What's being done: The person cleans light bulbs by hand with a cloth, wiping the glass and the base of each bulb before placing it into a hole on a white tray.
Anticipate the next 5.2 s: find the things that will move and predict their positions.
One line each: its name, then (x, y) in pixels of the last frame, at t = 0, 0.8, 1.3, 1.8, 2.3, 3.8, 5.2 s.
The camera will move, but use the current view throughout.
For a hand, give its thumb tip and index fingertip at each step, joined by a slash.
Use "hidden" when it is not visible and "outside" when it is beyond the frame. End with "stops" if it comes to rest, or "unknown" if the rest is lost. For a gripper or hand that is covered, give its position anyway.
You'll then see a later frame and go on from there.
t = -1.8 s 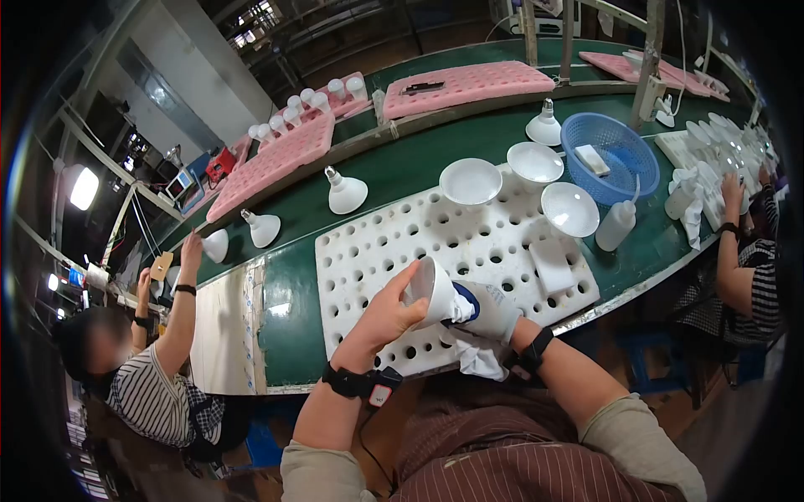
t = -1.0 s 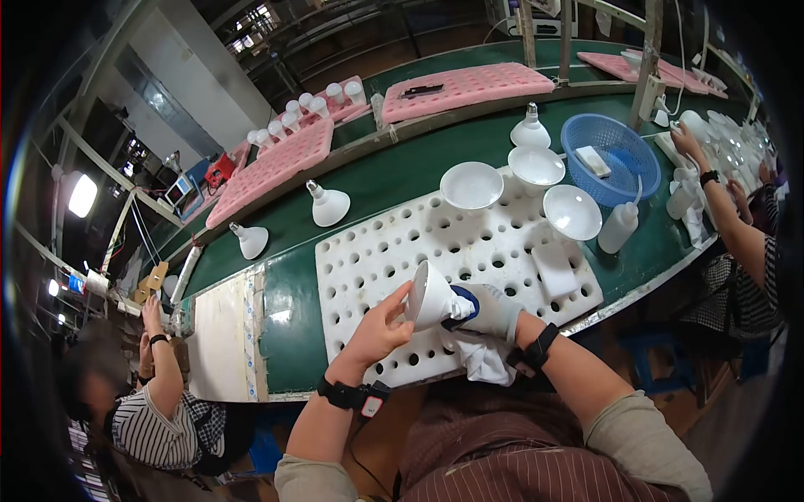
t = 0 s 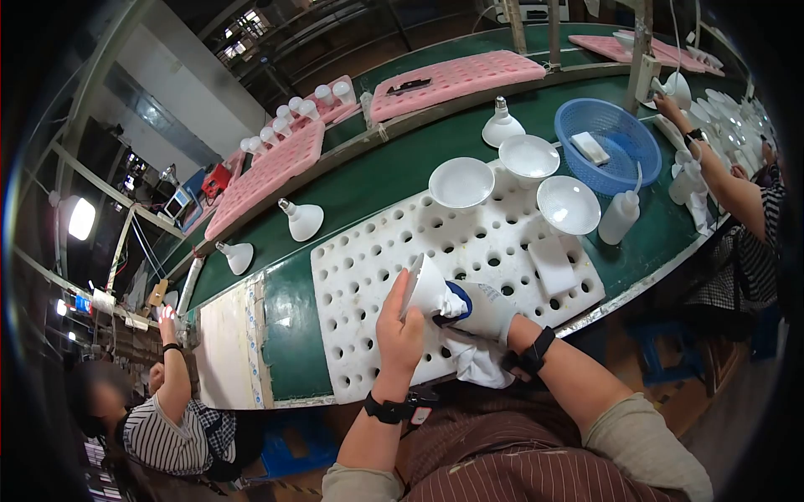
white light bulb: (427, 287) (378, 305) (389, 344) (379, 340) (370, 336) (425, 336) (441, 343)
white cloth: (476, 358) (477, 355) (434, 364) (402, 374) (467, 368) (449, 357) (474, 361)
left hand: (414, 303)/(407, 272) (413, 321)/(409, 305) (430, 381)/(431, 363) (447, 380)/(449, 365) (413, 359)/(415, 338) (414, 327)/(413, 296) (441, 378)/(418, 300)
right hand: (438, 318)/(438, 299) (465, 332)/(457, 295) (419, 365)/(399, 311) (400, 393)/(370, 353) (442, 327)/(430, 325) (456, 356)/(441, 311) (444, 363)/(432, 307)

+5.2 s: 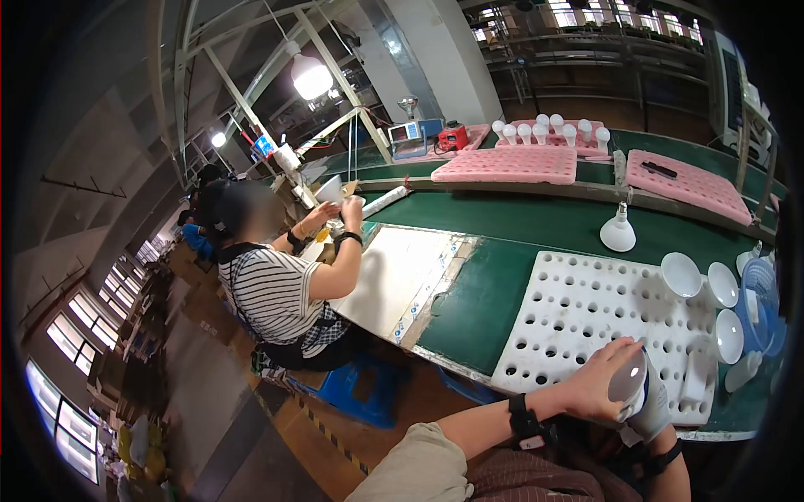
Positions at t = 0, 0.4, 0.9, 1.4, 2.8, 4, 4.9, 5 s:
white light bulb: (629, 379) (625, 381) (621, 386) (619, 388) (630, 387) (603, 389) (631, 365) (643, 376)
white cloth: (633, 408) (628, 407) (623, 411) (624, 418) (655, 407) (637, 401) (673, 399) (673, 399)
white sponge block: (695, 376) (695, 376) (695, 376) (695, 376) (695, 376) (695, 376) (711, 402) (699, 362)
left hand: (612, 406)/(634, 338) (617, 396)/(623, 341) (619, 380)/(614, 344) (628, 357)/(619, 341) (631, 367)/(636, 337) (606, 349)/(613, 348) (624, 399)/(606, 318) (633, 410)/(634, 336)
right hand: (613, 398)/(633, 351) (612, 400)/(636, 356) (610, 400)/(633, 358) (608, 405)/(631, 364) (626, 399)/(653, 352) (614, 402)/(630, 357) (679, 374)/(696, 349) (685, 382)/(697, 356)

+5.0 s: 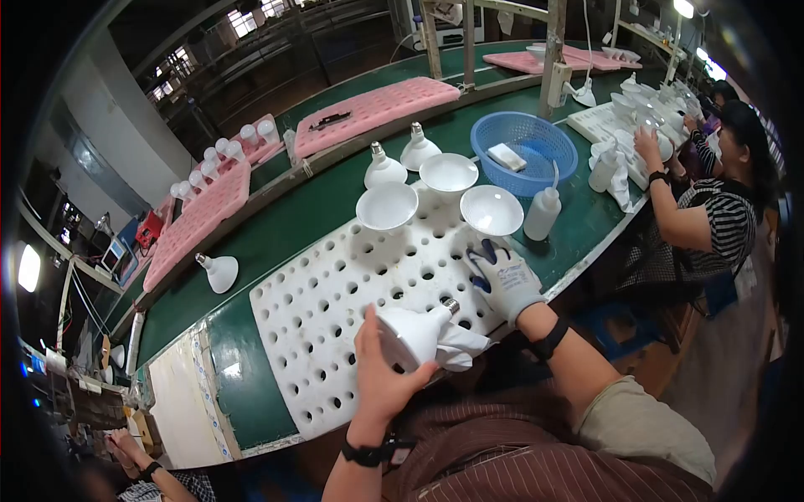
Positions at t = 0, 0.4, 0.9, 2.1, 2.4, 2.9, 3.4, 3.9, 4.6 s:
white light bulb: (412, 335) (409, 338) (417, 338) (441, 325) (449, 337) (436, 325) (435, 328) (431, 328) (445, 328)
white sponge block: (477, 255) (435, 329) (441, 325) (469, 321) (469, 318) (468, 314) (475, 317) (465, 325) (475, 302)
left hand: (434, 368)/(368, 310) (437, 370)/(382, 304) (435, 370)/(395, 303) (456, 362)/(411, 291) (458, 371)/(427, 301) (453, 348)/(412, 292) (455, 359)/(409, 292) (460, 360)/(419, 294) (454, 362)/(422, 287)
right hand: (477, 284)/(470, 253) (447, 356)/(426, 326) (452, 349)/(435, 316) (492, 336)/(476, 303) (485, 331)/(473, 299) (483, 333)/(472, 298) (487, 340)/(479, 300) (483, 358)/(465, 322) (488, 324)/(475, 295)

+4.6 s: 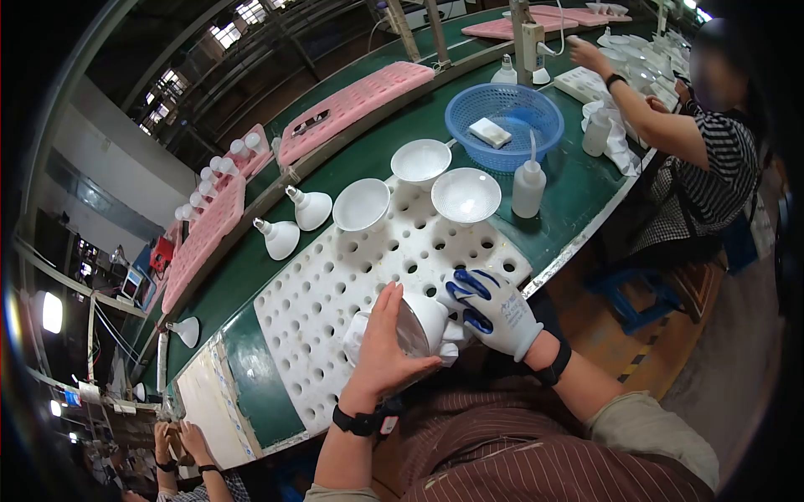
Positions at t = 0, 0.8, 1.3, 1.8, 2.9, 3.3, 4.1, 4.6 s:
white light bulb: (422, 324) (420, 317) (421, 315) (390, 316) (354, 332) (375, 358) (320, 379) (343, 370)
white cloth: (442, 344) (442, 344) (442, 344) (442, 344) (442, 344) (442, 344) (345, 354) (405, 314)
white sponge block: (448, 296) (450, 301) (451, 293) (429, 260) (378, 331) (360, 292) (412, 265) (412, 265)
left hand: (435, 357)/(394, 285) (426, 348)/(392, 279) (431, 349)/(395, 274) (387, 333)/(362, 294) (312, 346)/(356, 312) (317, 359)/(381, 326) (295, 387)/(308, 363) (366, 391)/(305, 349)
right hand: (469, 316)/(451, 288) (468, 317)/(449, 291) (471, 314)/(454, 281) (456, 292)/(438, 258) (414, 359)/(378, 335) (402, 321)/(365, 281) (360, 368)/(324, 341) (395, 295)/(385, 271)

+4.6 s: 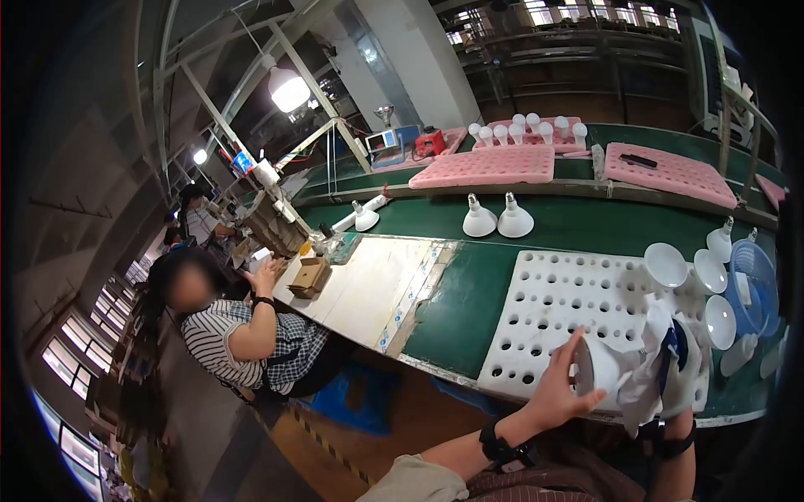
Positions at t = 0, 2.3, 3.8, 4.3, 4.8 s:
white light bulb: (601, 369) (605, 339) hidden hidden hidden
white cloth: (644, 366) (597, 416) (642, 400) (617, 382) (619, 364)
left hand: (600, 397)/(585, 329) (614, 358)/(629, 355) (604, 423)/(614, 409) (583, 381)/(588, 374) (608, 393)/(613, 369)
right hand: (663, 348)/(666, 327) (618, 394)/(616, 380) (631, 411)/(634, 383) (626, 357)/(621, 340) (630, 371)/(638, 342)

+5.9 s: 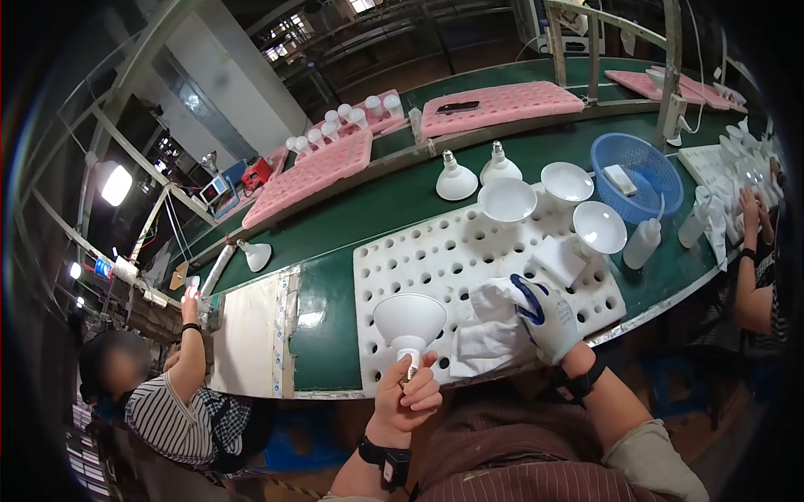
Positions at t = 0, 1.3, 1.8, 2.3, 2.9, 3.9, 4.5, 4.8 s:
white light bulb: (410, 328) (433, 335) (442, 312) (471, 333) (324, 285) (373, 244) (392, 240) (428, 178)
white cloth: (491, 329) (460, 327) (464, 322) (504, 295) (504, 331) stops
left hand: (406, 355)/(433, 355) (432, 339)/(420, 325) (462, 331)/(456, 318) (430, 315)/(458, 307) (304, 302)/(310, 298) (373, 251)/(377, 251) (390, 244)/(390, 250) (393, 167)/(395, 177)
right hand: (522, 308)/(518, 278) (466, 301)/(462, 277) (472, 305)/(467, 272) (503, 282)/(500, 262) (506, 307)/(504, 279) stops

